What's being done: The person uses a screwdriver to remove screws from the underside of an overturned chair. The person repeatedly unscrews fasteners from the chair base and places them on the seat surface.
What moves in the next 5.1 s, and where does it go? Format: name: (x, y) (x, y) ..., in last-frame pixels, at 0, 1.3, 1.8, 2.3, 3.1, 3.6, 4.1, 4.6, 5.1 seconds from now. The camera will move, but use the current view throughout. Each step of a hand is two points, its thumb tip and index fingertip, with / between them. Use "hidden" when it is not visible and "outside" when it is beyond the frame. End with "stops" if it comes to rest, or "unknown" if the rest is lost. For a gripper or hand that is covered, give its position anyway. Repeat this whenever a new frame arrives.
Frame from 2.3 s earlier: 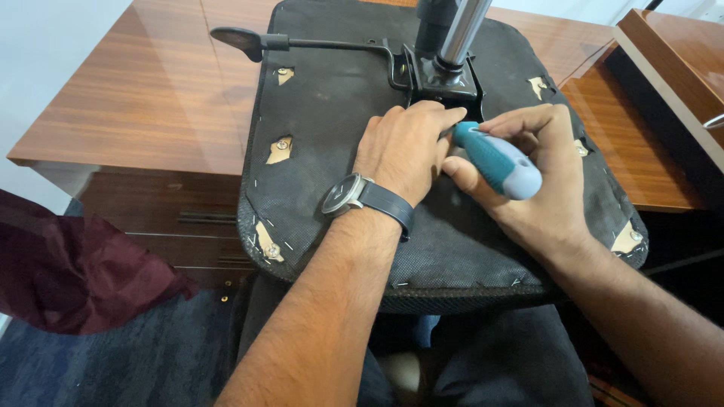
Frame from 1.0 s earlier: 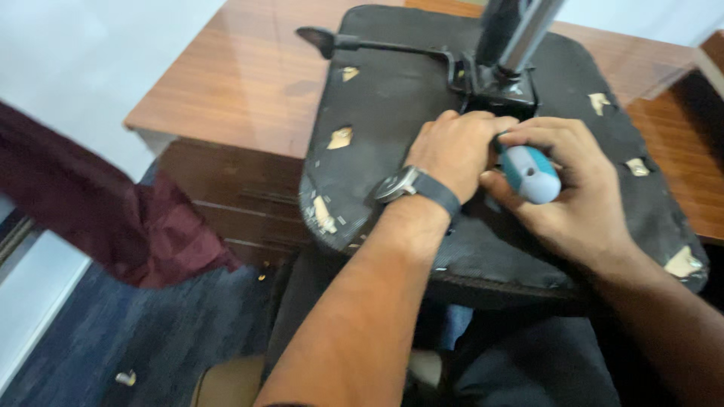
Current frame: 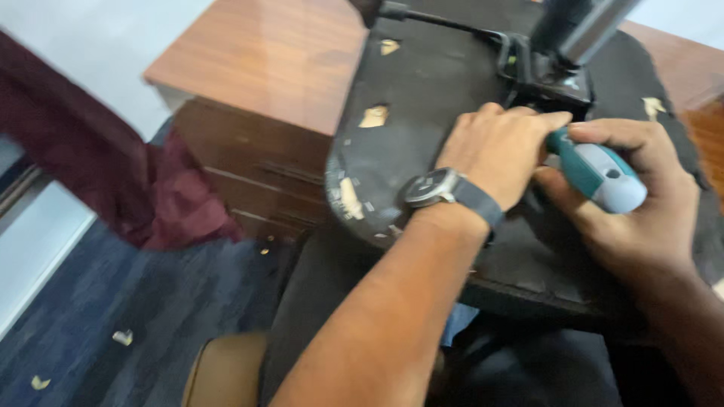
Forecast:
teal and grey screwdriver: (590, 168) (609, 190) (625, 177) (623, 173) (608, 172) (607, 169) (603, 174) (607, 170) (624, 159)
left hand: (541, 141)/(566, 117) (552, 146)/(575, 127) (558, 145)/(579, 119) (556, 142)/(576, 117) (557, 138)/(568, 119) (550, 134)/(566, 120) (545, 138)/(558, 128) (552, 137)/(560, 107) (554, 137)/(573, 122)
right hand: (545, 179)/(584, 143) (552, 195)/(583, 149) (571, 183)/(605, 140) (569, 184)/(611, 132) (559, 189)/(592, 139) (560, 194)/(616, 147) (553, 175)/(630, 140) (570, 179)/(644, 146) (583, 184)/(627, 142)

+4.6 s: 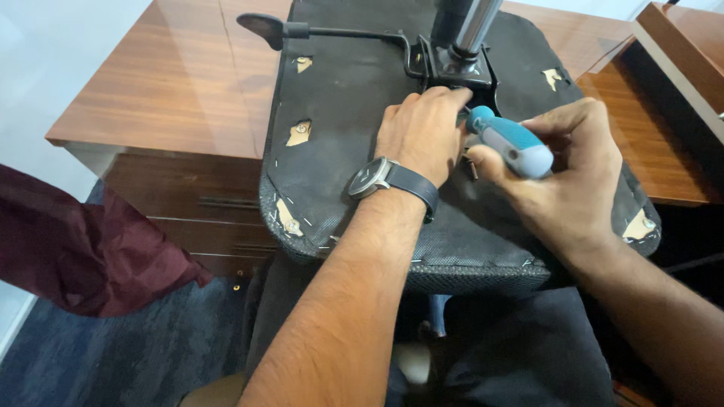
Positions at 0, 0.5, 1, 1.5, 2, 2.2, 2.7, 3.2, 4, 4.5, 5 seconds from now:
teal and grey screwdriver: (507, 140) (517, 128) (504, 138) (511, 149) (521, 146) (511, 140) (504, 144) (510, 132) (505, 139) (516, 139) (520, 139)
left hand: (466, 121)/(467, 93) (468, 121)/(480, 105) (464, 121)/(479, 107) (468, 129)/(477, 107) (467, 128)/(463, 95) (463, 127)/(476, 109) (467, 136)/(474, 109) (465, 124)/(477, 98) (465, 129)/(479, 100) stops
right hand: (480, 154)/(530, 114) (491, 155)/(516, 113) (480, 170)/(500, 117) (475, 160)/(498, 123) (484, 149)/(504, 122) (480, 158)/(504, 114) (475, 164)/(496, 121) (482, 148)/(506, 106) (474, 161)/(523, 118) (481, 153)/(534, 113) (485, 154)/(520, 110)

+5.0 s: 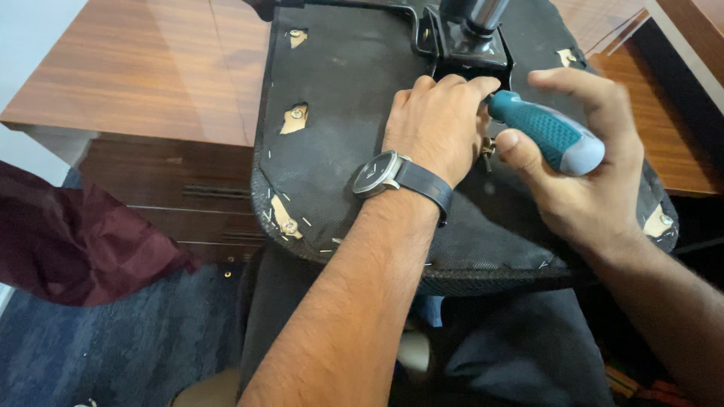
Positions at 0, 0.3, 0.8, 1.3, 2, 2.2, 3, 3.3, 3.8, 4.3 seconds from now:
left hand: (480, 119)/(492, 85) (481, 114)/(493, 80) (482, 118)/(492, 105) (481, 120)/(494, 97) (483, 124)/(494, 93) (481, 115)/(493, 84) (476, 113)/(487, 95) (479, 111)/(486, 87) (479, 117)/(490, 80) (483, 108)/(495, 85)
right hand: (503, 148)/(543, 99) (508, 151)/(527, 111) (495, 152)/(547, 99) (493, 163)/(537, 106) (495, 156)/(528, 106) (518, 159)/(538, 107) (505, 151)/(554, 98) (500, 150)/(553, 109) (508, 153)/(534, 107) (523, 153)/(556, 105)

